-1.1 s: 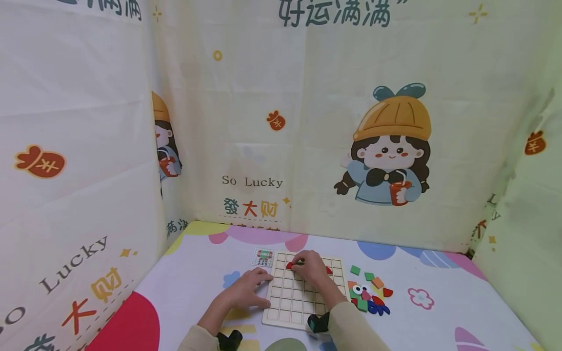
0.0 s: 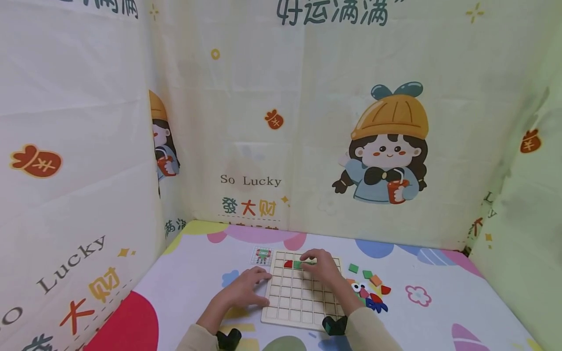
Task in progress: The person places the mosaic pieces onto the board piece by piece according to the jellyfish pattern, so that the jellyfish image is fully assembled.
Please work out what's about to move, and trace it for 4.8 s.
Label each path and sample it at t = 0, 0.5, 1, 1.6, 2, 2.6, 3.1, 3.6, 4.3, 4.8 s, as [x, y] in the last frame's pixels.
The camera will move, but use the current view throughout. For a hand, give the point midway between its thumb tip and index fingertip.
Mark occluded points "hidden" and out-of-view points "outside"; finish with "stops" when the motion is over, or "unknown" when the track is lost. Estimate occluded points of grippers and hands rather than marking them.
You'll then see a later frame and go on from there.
orange square mosaic piece: [350, 282] hidden hidden hidden [349, 282] [349, 280] [349, 281] [350, 280] [341, 280] [332, 279]
right hand: [300, 266] [318, 269] [335, 275] [348, 284] [353, 286] [354, 285] [352, 285] [352, 285] [344, 284] [334, 285]

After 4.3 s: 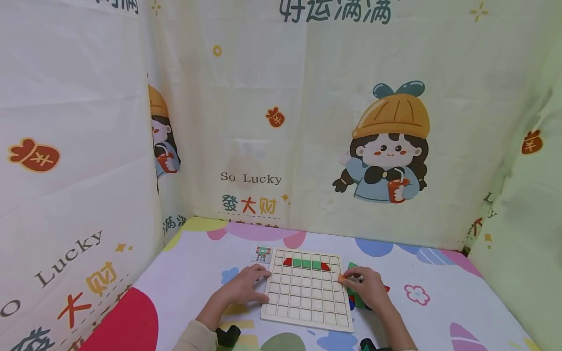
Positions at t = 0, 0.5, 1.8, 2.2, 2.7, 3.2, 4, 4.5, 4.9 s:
orange square mosaic piece: [341, 279] [332, 278] [326, 276] stops
white eye mosaic piece: hidden hidden hidden [354, 281] [354, 279] [341, 276] [329, 274] [325, 275] [324, 274]
right hand: [343, 282] [333, 283] [345, 279] [355, 285] [353, 285] [342, 280] [326, 278] stops

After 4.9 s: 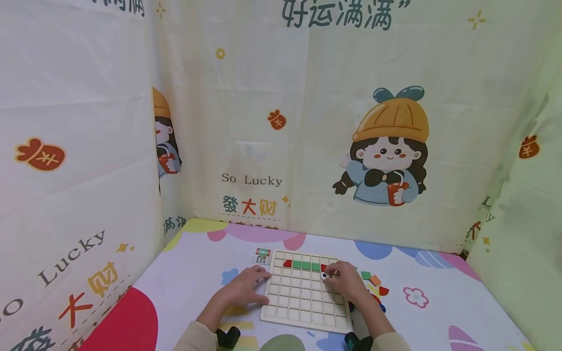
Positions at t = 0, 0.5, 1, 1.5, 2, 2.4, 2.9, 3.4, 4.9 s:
white eye mosaic piece: hidden [364, 290] [364, 290] hidden hidden hidden [362, 287] [358, 287] [351, 282]
right hand: [323, 280] [317, 279] [315, 280] [323, 278] [342, 282] [354, 286] [361, 291] [358, 290] [351, 287]

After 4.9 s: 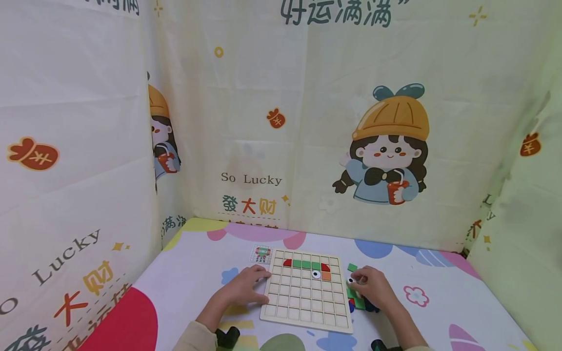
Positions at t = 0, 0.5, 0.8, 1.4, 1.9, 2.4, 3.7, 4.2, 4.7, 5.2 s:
white eye mosaic piece: [351, 281] [339, 278] [334, 276] [324, 275] [317, 274] [309, 273] [295, 271] stops
right hand: [352, 285] [339, 283] [334, 282] [322, 279] [315, 278] [307, 277] [294, 276] [301, 275] [320, 275] [341, 277]

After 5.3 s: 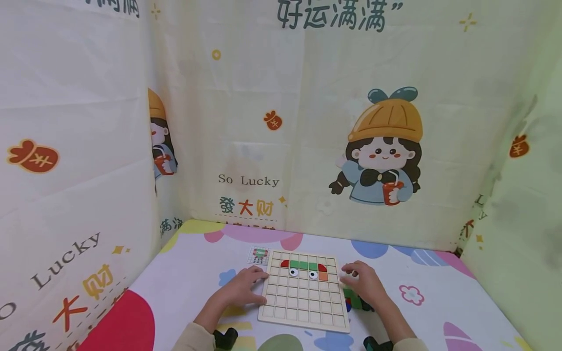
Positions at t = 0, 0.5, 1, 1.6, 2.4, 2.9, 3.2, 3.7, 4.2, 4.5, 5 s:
orange square mosaic piece: [372, 279] [372, 279] [371, 279] [368, 279] [354, 276] [339, 275] [332, 276] [324, 273] [320, 269] stops
right hand: [342, 278] [362, 283] [373, 286] [371, 284] [354, 280] [340, 279] [333, 280] [326, 279] [321, 275] [319, 273] [319, 271]

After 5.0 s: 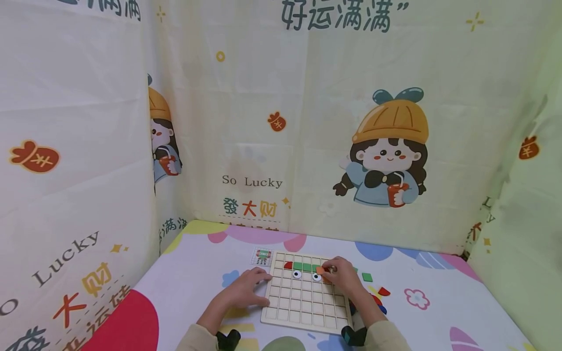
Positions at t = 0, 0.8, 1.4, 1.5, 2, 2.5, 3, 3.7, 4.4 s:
orange square mosaic piece: [321, 270] [312, 268] [304, 268] [303, 269] [293, 271] [286, 273] stops
right hand: [322, 274] [311, 272] [305, 273] [303, 273] [293, 276] [287, 278] [289, 278] [321, 277] [363, 281]

